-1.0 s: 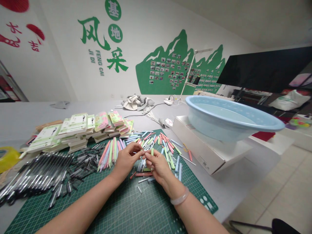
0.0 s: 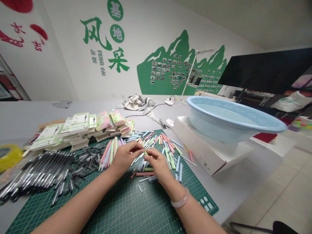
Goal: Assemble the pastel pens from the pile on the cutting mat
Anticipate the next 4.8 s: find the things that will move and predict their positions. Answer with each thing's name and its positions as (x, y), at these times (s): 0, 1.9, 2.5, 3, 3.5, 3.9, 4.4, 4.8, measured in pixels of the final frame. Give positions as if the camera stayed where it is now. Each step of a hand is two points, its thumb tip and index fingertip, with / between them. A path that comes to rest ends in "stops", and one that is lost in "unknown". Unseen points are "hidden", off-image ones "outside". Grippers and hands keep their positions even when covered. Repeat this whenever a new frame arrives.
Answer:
light green pen barrel: (146, 154) hidden hidden (160, 146) (163, 149) (155, 150) (153, 148) (165, 144)
left hand: (144, 150)/(144, 150) (149, 157)/(149, 153) unknown
right hand: (145, 156)/(143, 152) (158, 150)/(158, 150) (157, 151)/(156, 151) (158, 147)/(158, 146) (162, 144)/(161, 142) (154, 149)/(153, 146) (153, 149)/(151, 146) (166, 141)/(165, 138)

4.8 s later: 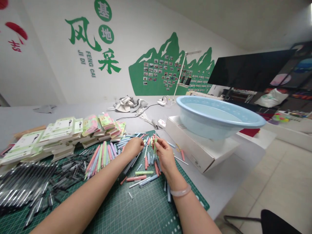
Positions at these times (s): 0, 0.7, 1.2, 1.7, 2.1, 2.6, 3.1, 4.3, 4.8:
light green pen barrel: (155, 146) (155, 144) (147, 151) (147, 152) (147, 152) (146, 151) (146, 152) stops
left hand: (143, 147)/(145, 147) (150, 144)/(148, 142) (142, 130)/(143, 127) (145, 130)/(144, 129) (145, 130)/(145, 129) (145, 130)/(144, 129) (144, 130)/(144, 128) (147, 136)/(145, 136) (146, 137)/(145, 137)
right hand: (156, 143)/(155, 139) (155, 144)/(154, 141) (148, 148)/(146, 146) (146, 149)/(145, 147) stops

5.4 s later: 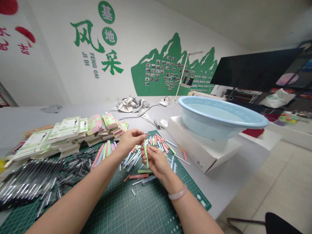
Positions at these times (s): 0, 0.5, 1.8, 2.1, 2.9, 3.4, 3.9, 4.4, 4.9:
light green pen barrel: (146, 155) (148, 155) (155, 149) (154, 150) (150, 146) (147, 147) (148, 148) (154, 155) (158, 152)
thin white pen refill: (145, 135) (146, 135) (135, 138) (136, 138) (140, 133) (145, 138) (147, 143) hidden hidden
left hand: (148, 136)/(145, 136) (148, 136)/(145, 136) (132, 130)/(130, 130) (132, 131)/(131, 130) (139, 127)/(137, 126) (145, 132)/(143, 131) (148, 140)/(146, 140) (142, 134)/(144, 134) (139, 145)/(137, 145)
right hand: (147, 149)/(144, 148) (149, 148)/(145, 149) (155, 145)/(157, 144) (156, 144)/(157, 144) (150, 147)/(152, 141) (147, 150)/(148, 144) (148, 149)/(148, 146) (154, 145)/(151, 147) (158, 142)/(155, 145)

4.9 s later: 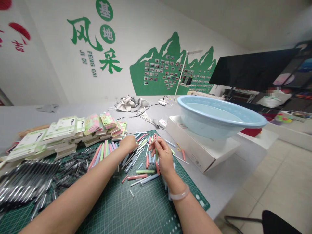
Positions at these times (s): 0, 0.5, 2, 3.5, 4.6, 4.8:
light green pen barrel: (157, 152) (151, 153) (146, 149) (144, 156) (141, 151) (141, 157)
light green pen cap: hidden (136, 136) (143, 139) (143, 138) (139, 138) (138, 139)
left hand: (137, 145)/(135, 145) (136, 136)/(135, 138) (145, 144)/(147, 144) (143, 142)/(145, 135) (142, 142)/(145, 141) (141, 142)/(144, 141)
right hand: (156, 142)/(153, 145) (150, 146)/(147, 149) (141, 152)/(147, 148) (144, 149)/(140, 153) (142, 152)/(139, 156) (142, 152)/(137, 157)

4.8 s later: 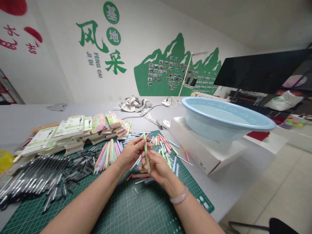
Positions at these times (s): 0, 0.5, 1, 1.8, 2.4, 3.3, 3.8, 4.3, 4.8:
light green pen barrel: (147, 156) (141, 146) (144, 147) (111, 145) hidden hidden hidden hidden hidden
light green pen barrel: (149, 170) (149, 170) (149, 170) (149, 170) (149, 170) (158, 142) (163, 143) (175, 141) (172, 143)
light green pen cap: (144, 138) (136, 138) (139, 141) (111, 140) hidden hidden hidden hidden hidden
left hand: (147, 141)/(149, 140) (135, 135)/(136, 135) (140, 137)/(141, 138) (114, 144)/(109, 146) (132, 146)/(132, 145) (154, 143)/(154, 140) (156, 137)/(158, 133) (163, 168)/(171, 163) (151, 163)/(157, 166)
right hand: (147, 151)/(143, 155) (147, 154)/(143, 143) (147, 156)/(143, 147) (160, 143)/(159, 142) (169, 140)/(169, 140) (158, 147)/(157, 144) (163, 142)/(160, 142) (173, 139)/(172, 137) (171, 140)/(170, 139)

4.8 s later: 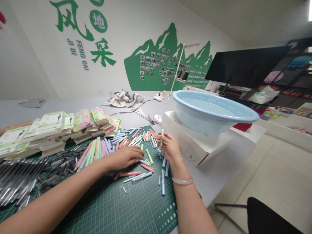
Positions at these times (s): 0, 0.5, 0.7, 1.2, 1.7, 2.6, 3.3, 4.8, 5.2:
light green pen barrel: (162, 138) (162, 138) (162, 137) (158, 139) (159, 137) (154, 143) (144, 141) (152, 140) (145, 142)
left hand: (140, 160)/(146, 162) (149, 159)/(150, 162) (147, 159)/(148, 162) (144, 155)/(146, 156) (155, 169)/(148, 164) (142, 142)/(145, 143) (141, 136)/(146, 135) (133, 144)/(132, 144) (130, 137)/(132, 136)
right hand: (161, 135)/(160, 134) (160, 135)/(160, 134) (161, 135)/(160, 134) (154, 143)/(154, 143) (155, 138)/(154, 140) (154, 136)/(150, 137) (144, 143)/(141, 139) (152, 137)/(150, 134) (144, 142)/(142, 139)

